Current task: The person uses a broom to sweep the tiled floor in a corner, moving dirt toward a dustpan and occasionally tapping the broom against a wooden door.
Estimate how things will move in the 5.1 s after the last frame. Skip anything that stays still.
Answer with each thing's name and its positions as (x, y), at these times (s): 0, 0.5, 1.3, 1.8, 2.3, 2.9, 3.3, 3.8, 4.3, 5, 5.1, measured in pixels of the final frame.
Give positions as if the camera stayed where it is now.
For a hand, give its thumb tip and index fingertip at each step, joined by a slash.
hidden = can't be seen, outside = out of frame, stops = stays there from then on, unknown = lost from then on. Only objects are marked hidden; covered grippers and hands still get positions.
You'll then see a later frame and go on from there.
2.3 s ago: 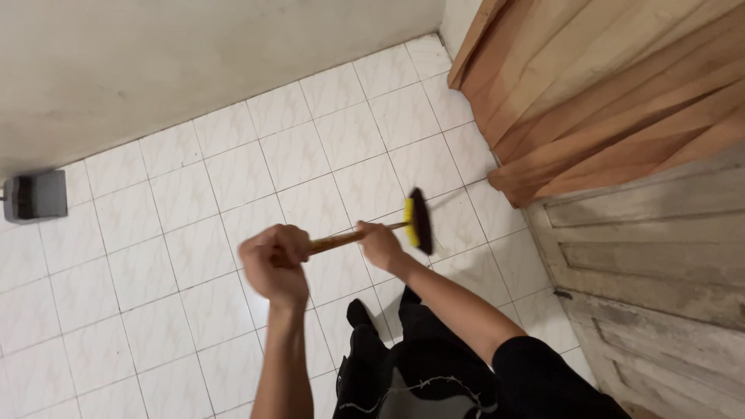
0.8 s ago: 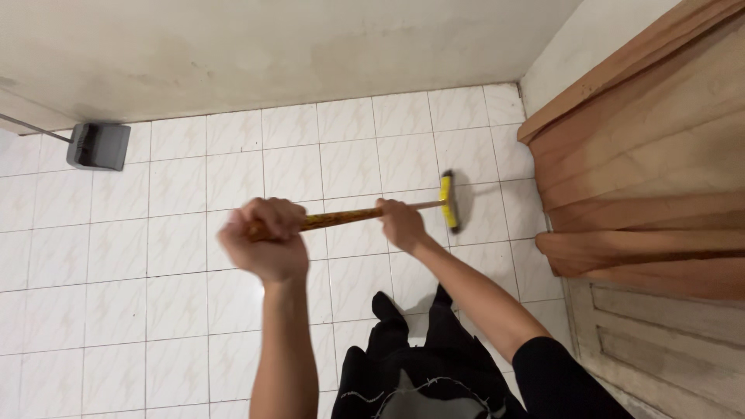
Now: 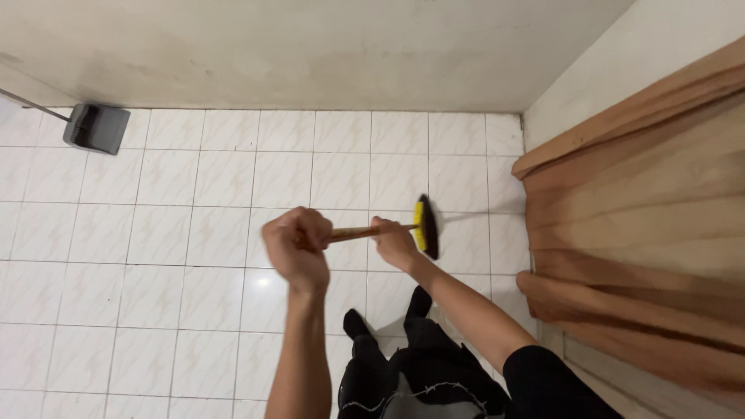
broom with yellow head and patterned handle: (361, 232) (413, 205) (320, 209) (346, 199) (297, 183) (366, 181) (327, 178) (314, 156) (429, 159) (385, 115) (394, 108)
left hand: (284, 222)/(307, 245) (316, 199)/(346, 208) (233, 211)/(263, 228) (238, 186)/(256, 202) (181, 154)/(202, 179) (273, 155)/(287, 172) (238, 150)/(253, 172) (167, 121)/(197, 150) (378, 143)/(388, 160) (292, 75)/(325, 103) (293, 73)/(322, 98)
right hand: (374, 234)/(376, 234) (432, 208)/(431, 207) (341, 211)/(340, 210) (377, 207)/(376, 205) (330, 197)/(326, 196) (399, 199)/(396, 193) (360, 194)/(354, 190) (347, 172)/(342, 172) (448, 173)/(442, 172) (396, 142)/(389, 142) (408, 136)/(402, 132)

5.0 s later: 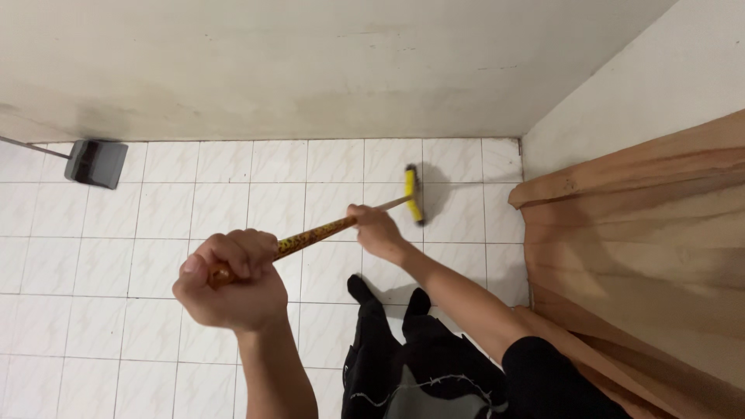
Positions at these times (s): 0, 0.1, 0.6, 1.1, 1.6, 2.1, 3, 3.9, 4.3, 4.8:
broom with yellow head and patterned handle: (335, 226) (348, 212) (350, 202) (268, 179) (385, 156) (315, 148) (348, 174) (312, 178) (333, 199) (242, 196)
left hand: (199, 261)/(240, 278) (212, 237)/(247, 254) (268, 209)/(285, 225) (89, 176)/(136, 197) (314, 150)/(323, 165) (256, 123)/(268, 155) (265, 171)/(285, 187) (168, 169)/(197, 185) (245, 190)/(260, 206) (70, 196)/(126, 219)
right hand: (362, 225)/(355, 225) (377, 214)/(370, 211) (380, 208)/(372, 205) (312, 193)/(306, 189) (416, 167)/(411, 166) (334, 163)/(329, 163) (379, 185)/(373, 183) (354, 188)/(350, 183) (371, 207)/(367, 204) (289, 202)/(284, 202)

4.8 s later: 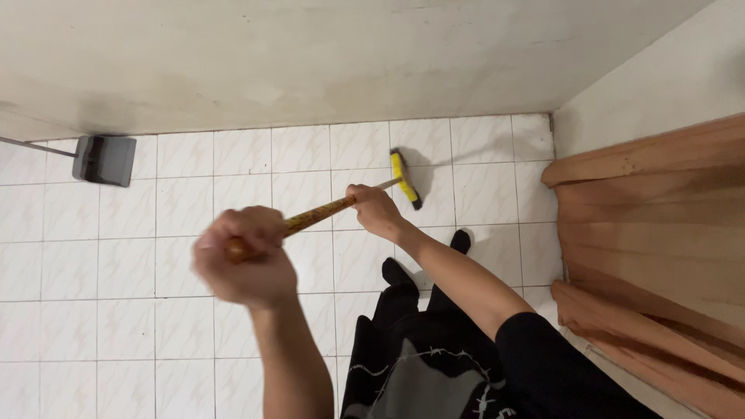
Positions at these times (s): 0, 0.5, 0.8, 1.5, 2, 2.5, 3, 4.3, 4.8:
broom with yellow head and patterned handle: (335, 206) (409, 212) (393, 231) (454, 269) (466, 311) (428, 345) (456, 328) (338, 406) (393, 399)
left hand: (204, 234)/(256, 253) (321, 226)/(338, 242) (339, 259)/(354, 278) (340, 315)/(389, 322) (433, 370)/(448, 387) outside (421, 399)/(425, 410) outside outside
right hand: (358, 203)/(355, 203) (435, 210)/(429, 205) (412, 224)/(404, 223) (469, 255)/(462, 251) (469, 283)/(461, 281) (426, 301)/(422, 303) (461, 296)/(456, 295) (363, 349)/(358, 348) (423, 355)/(417, 350)

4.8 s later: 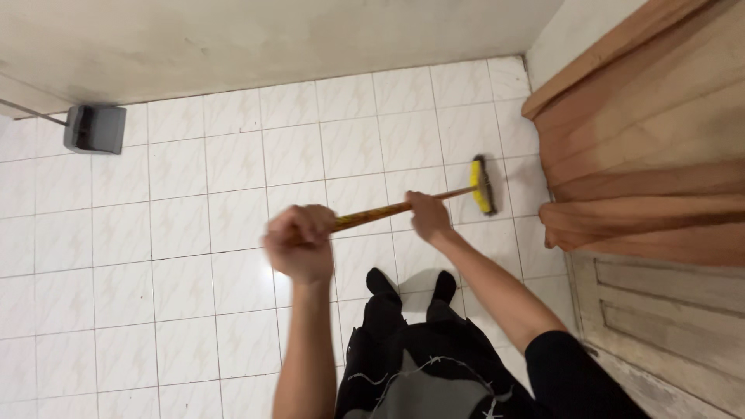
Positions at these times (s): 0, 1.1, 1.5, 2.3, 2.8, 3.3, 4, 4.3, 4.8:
broom with yellow head and patterned handle: (389, 211) (384, 259) (436, 236) (408, 267) (456, 238) (457, 263) (464, 284) (482, 319) (424, 391)
left hand: (275, 222)/(304, 241) (342, 381)/(343, 326) (353, 259)/(366, 276) (408, 287)/(417, 319) (368, 274)/(404, 279) (439, 299)/(454, 313) (404, 332)/(430, 342) (452, 375)/(464, 389) outside
right hand: (417, 211)/(410, 206) (389, 239)/(380, 239) (431, 227)/(441, 229) (390, 257)/(398, 255) (454, 216)/(457, 229) (444, 227)/(441, 244) (455, 248)/(456, 249) (473, 270)/(474, 284) (409, 315)/(412, 335)

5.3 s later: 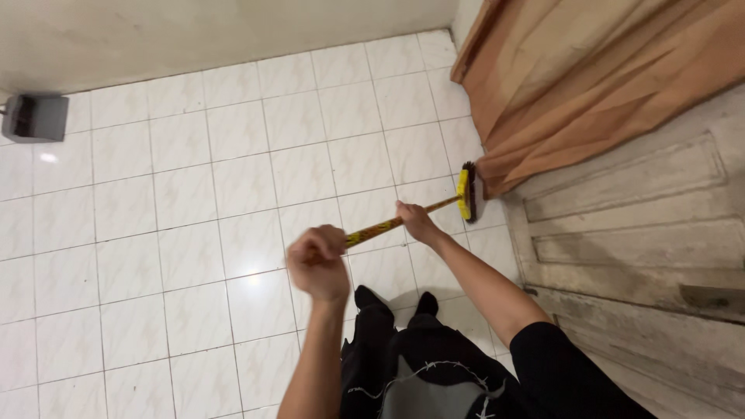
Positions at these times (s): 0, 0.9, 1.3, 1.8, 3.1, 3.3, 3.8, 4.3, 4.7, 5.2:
broom with yellow head and patterned handle: (385, 226) (392, 256) (451, 251) (389, 303) (341, 393) (366, 368) (392, 379) outside (449, 386) outside
left hand: (298, 244)/(322, 259) (313, 317)/(348, 330) (411, 272)/(425, 287) (395, 381)/(415, 389) outside outside outside outside outside outside
right hand: (398, 202)/(403, 221) (387, 219)/(396, 243) (448, 224)/(454, 243) (368, 256)/(376, 285) (342, 323)/(348, 341) (377, 307)/(381, 324) (399, 324)/(401, 336) (333, 372)/(337, 381) (452, 330)/(453, 337) (408, 379)/(412, 393)

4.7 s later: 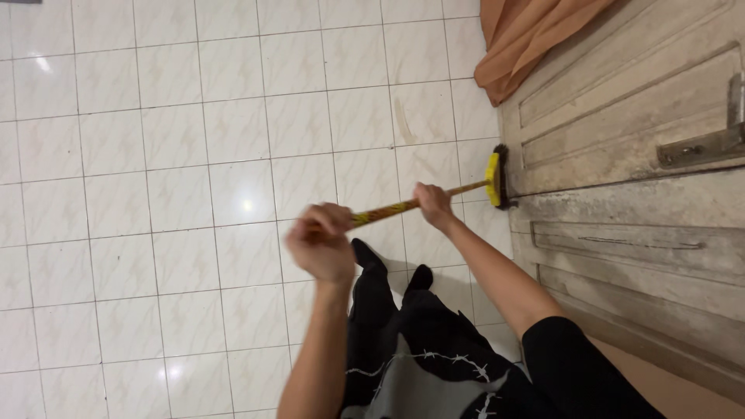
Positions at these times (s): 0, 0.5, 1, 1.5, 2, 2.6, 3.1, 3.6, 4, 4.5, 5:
broom with yellow head and patterned handle: (399, 207) (362, 248) (389, 257) (402, 285) (306, 345) (393, 320) (287, 388) (410, 332) (364, 370) (362, 400) (412, 379)
left hand: (294, 220)/(329, 236) (311, 315)/(341, 326) (279, 337)/(327, 342) (342, 360)/(373, 364) outside (318, 392)/(346, 403) outside (322, 412)/outside outside outside outside
right hand: (418, 188)/(419, 199) (364, 212)/(367, 227) (401, 214)/(403, 231) (407, 242)/(404, 256) (322, 277)/(325, 287) (412, 269)/(410, 282) (307, 309)/(313, 316) (428, 276)/(424, 293) (368, 302)/(369, 316) (366, 332)/(379, 346) (417, 315)/(415, 324)

